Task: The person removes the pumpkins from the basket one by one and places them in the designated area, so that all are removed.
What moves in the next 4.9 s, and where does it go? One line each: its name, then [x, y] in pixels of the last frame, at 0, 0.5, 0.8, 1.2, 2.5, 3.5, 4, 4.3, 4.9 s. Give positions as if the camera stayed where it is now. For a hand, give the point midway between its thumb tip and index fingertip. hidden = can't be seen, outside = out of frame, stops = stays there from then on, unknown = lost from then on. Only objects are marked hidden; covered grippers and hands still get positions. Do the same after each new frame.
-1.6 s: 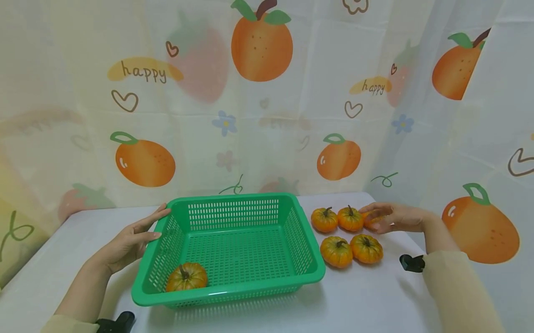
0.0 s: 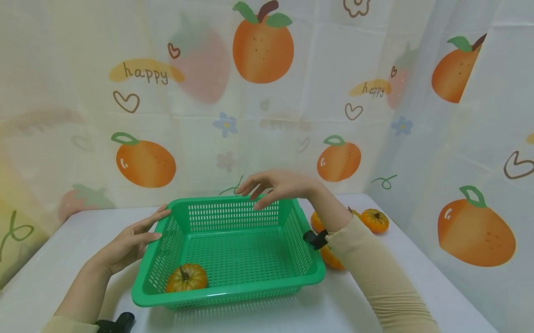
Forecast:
small orange pumpkin: [187, 279] [187, 279] [187, 279] [187, 279] [186, 279] [192, 266] [199, 245] [206, 232] [228, 212]
right hand: [241, 202] [209, 222] [195, 239] [186, 260] [183, 278] [190, 264] [196, 243] [203, 231] [224, 210]

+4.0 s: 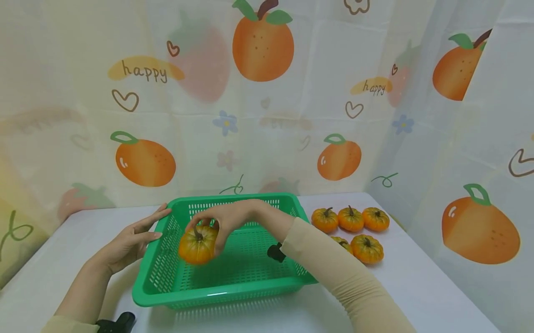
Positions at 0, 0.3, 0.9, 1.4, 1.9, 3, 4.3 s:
small orange pumpkin: [199, 245] [206, 232] [228, 211] [251, 196] [281, 189] [347, 202] [392, 235]
right hand: [196, 242] [203, 230] [224, 209] [247, 196] [277, 188] [343, 202] [390, 233]

